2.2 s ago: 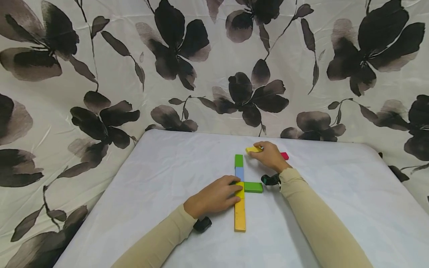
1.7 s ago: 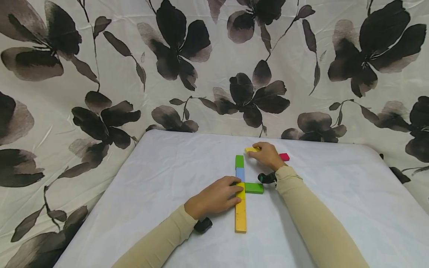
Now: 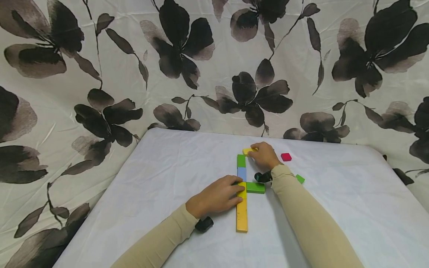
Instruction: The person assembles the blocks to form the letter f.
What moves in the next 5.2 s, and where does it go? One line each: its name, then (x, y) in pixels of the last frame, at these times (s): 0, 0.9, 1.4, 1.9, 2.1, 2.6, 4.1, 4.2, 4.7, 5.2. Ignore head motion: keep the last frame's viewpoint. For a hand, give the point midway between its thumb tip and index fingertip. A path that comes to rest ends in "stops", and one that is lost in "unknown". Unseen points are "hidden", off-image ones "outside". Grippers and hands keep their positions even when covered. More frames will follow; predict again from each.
right hand: (243, 150) (242, 149) (241, 149) (246, 146) (252, 145) (261, 146) (261, 149) (261, 149) (260, 147) (258, 148)

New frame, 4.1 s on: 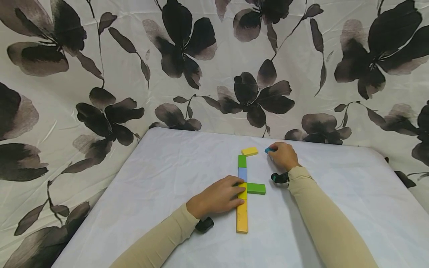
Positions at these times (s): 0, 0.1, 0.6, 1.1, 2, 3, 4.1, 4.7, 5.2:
right hand: (263, 150) (262, 150) (261, 147) (259, 149) (256, 150) (256, 150) (267, 148) (283, 152) (286, 154)

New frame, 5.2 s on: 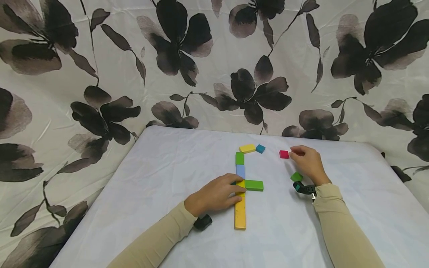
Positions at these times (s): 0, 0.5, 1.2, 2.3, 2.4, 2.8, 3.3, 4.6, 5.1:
right hand: (283, 150) (279, 152) (277, 153) (279, 154) (279, 154) (277, 151) (279, 152) (273, 150) (270, 150)

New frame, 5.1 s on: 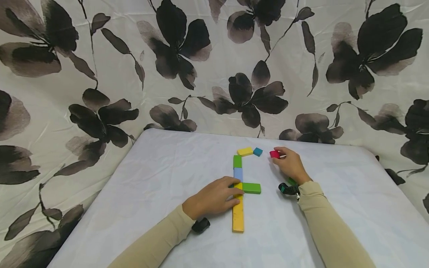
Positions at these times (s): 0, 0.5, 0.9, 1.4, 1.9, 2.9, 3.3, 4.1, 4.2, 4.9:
red square block: (274, 154) (272, 155) (269, 155) (267, 156) stops
right hand: (267, 153) (264, 154) (261, 154) (258, 155) (257, 155) (258, 155) (258, 154) (265, 155) (268, 155) (281, 161)

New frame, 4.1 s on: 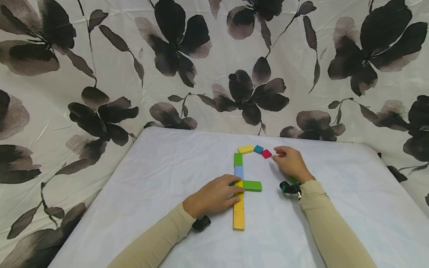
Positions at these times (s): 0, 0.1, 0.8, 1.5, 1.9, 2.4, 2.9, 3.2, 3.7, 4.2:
small green square block: (294, 179) (294, 179) (294, 179) (294, 179) (294, 177) (294, 177) (295, 173) (294, 172) (292, 171) (291, 171)
right hand: (266, 153) (268, 153) (281, 159) (285, 169) (285, 173) (284, 176) (285, 171) (285, 171) (281, 170) (280, 170)

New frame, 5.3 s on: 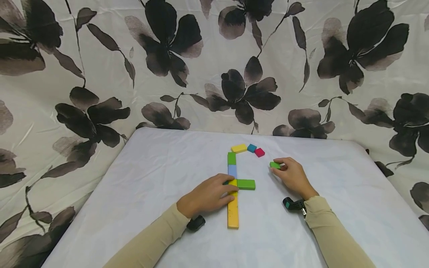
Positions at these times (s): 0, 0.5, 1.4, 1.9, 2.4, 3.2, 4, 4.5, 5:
small green square block: (275, 165) (271, 163) (266, 159) stops
right hand: (265, 165) (262, 162) (257, 158) (256, 158) (256, 157) (258, 158) (266, 160) (271, 164) unknown

